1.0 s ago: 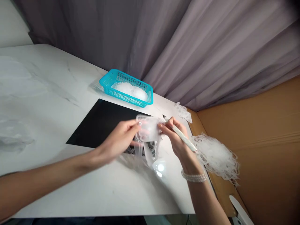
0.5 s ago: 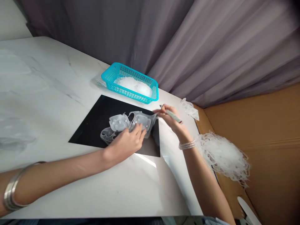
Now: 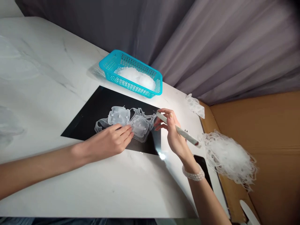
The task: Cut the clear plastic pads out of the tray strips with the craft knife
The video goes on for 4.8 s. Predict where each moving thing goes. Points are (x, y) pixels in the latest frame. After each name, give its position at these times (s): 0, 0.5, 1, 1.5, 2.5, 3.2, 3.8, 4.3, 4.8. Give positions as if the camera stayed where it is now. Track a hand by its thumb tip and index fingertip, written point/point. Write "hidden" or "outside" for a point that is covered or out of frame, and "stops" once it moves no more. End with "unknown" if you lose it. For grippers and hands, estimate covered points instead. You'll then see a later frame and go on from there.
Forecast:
white craft knife: (178, 130) (161, 157) (146, 173) (142, 177) (141, 183) (140, 182) (179, 145) (192, 134) (190, 184)
short clear tray strip remnant: (127, 124) (127, 128) (125, 130) (125, 129) (123, 130) (123, 129) (119, 129) (126, 131) (122, 127)
clear plastic pad: (141, 127) (134, 133) (134, 133) (134, 133) (134, 133) (134, 133) (145, 124) (161, 128) (137, 141)
left hand: (124, 136)/(133, 133) (124, 161)/(129, 142) (124, 170)/(126, 145) (124, 169)/(126, 146) (121, 164)/(128, 147) (121, 161)/(127, 145) (121, 164)/(131, 141) (122, 158)/(131, 144) (141, 128)/(148, 133)
right hand: (168, 113)/(159, 114) (143, 144)/(138, 136) (133, 154)/(125, 148) (131, 154)/(123, 148) (133, 157)/(125, 149) (132, 151)/(126, 143) (160, 129)/(153, 124) (177, 125)/(178, 118) (177, 163)/(142, 153)

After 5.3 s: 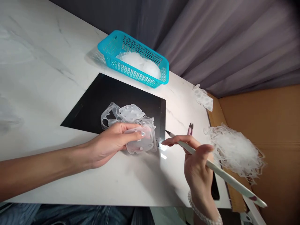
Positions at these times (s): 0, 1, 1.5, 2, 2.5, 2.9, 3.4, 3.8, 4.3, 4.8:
white craft knife: (216, 169) (211, 156) (248, 136) hidden (187, 110) (177, 103) (163, 120) (162, 123) (160, 130) (151, 127)
short clear tray strip remnant: (124, 119) (127, 120) (127, 120) (146, 126) (135, 117) (138, 108) (135, 108) (134, 108) (132, 107) (132, 107)
clear plastic pad: (140, 139) (156, 139) (189, 120) hidden (166, 128) (146, 132) stops
clear plastic pad: (131, 113) (131, 113) (140, 112) (149, 110) (159, 108) (155, 108) (150, 105) stops
left hand: (148, 132)/(152, 130) (147, 136)/(143, 144) (193, 117)/(181, 120) (169, 99)/(172, 105) (119, 130)/(127, 106) (144, 126)/(150, 112) (143, 129)/(145, 113) (143, 129)/(145, 112) (143, 129)/(145, 112) (141, 128)/(144, 115)
right hand: (202, 140)/(170, 145) (179, 135)/(193, 142) (218, 107)/(224, 121) (262, 77)/(295, 101) (164, 108)/(177, 108) (170, 94)/(171, 99) (151, 109)/(147, 106) (151, 111)/(143, 110) (149, 118)/(144, 119) (145, 113)/(140, 110)

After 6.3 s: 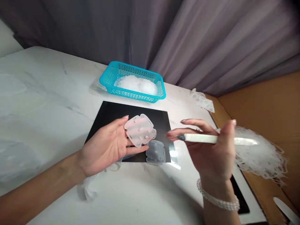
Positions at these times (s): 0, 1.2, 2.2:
white craft knife: (217, 139) (193, 146) (210, 150)
clear plastic pad: (140, 130) (137, 148) (140, 149)
left hand: (133, 115)/(150, 119) (120, 123)/(148, 135) (120, 126)/(146, 135)
right hand: (235, 117)/(181, 125) (161, 135)/(177, 143) (185, 125)/(193, 140)

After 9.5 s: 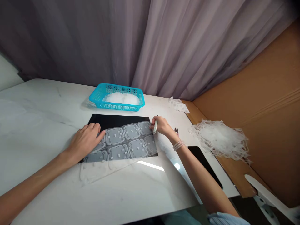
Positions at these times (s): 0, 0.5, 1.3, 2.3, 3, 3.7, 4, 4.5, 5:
white craft knife: (156, 126) (164, 112) (144, 126) (137, 139) (184, 120) (165, 122) (155, 130) (164, 125) (158, 130)
long clear tray strip: (118, 149) (112, 148) stops
clear plastic pad: (145, 128) (136, 124) (135, 122) (135, 122) (161, 119) (134, 129) (135, 130) (127, 124) (124, 133)
left hand: (104, 131)/(99, 133) (110, 128)/(109, 128) (128, 136)/(132, 129) (127, 135)/(131, 128) (127, 135)/(133, 127) (141, 126)/(142, 129) (141, 128)/(140, 131) (127, 114)/(133, 116) (121, 121)/(132, 123)
right hand: (152, 127)/(154, 124) (159, 106)/(155, 111) (133, 123)/(130, 124) (131, 128)/(128, 124) (174, 116)/(174, 114) (152, 115)/(153, 122) (142, 124)/(150, 126) (152, 117)/(159, 122) (136, 128)/(150, 129)

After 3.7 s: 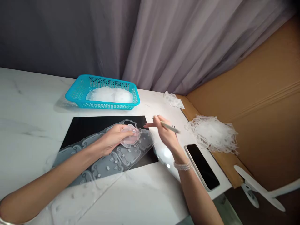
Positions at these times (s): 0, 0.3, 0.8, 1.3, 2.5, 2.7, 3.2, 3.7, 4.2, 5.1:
white craft knife: (168, 126) (154, 134) (165, 128) (162, 139) (179, 133) (179, 134) (178, 134) (185, 130) (168, 134) (159, 167)
clear plastic pad: (130, 136) (132, 136) (122, 132) (119, 145) (123, 146) (124, 147) (124, 148) (102, 77) hidden hidden
left hand: (138, 131)/(140, 132) (139, 133)/(137, 136) (121, 119)/(129, 119) (114, 130)/(128, 129) (107, 125)/(131, 131) (106, 126)/(131, 131) (109, 124)/(133, 132) (99, 83)/(104, 65) (130, 157)/(137, 144) (129, 159)/(139, 147)
right hand: (152, 118)/(153, 126) (140, 127)/(149, 130) (151, 119)/(159, 125) (134, 137)/(151, 137) (169, 115)/(169, 129) (168, 116)/(169, 130) (167, 116)/(168, 131) (183, 115)/(171, 113) (154, 126)/(152, 125) (143, 155)/(138, 149)

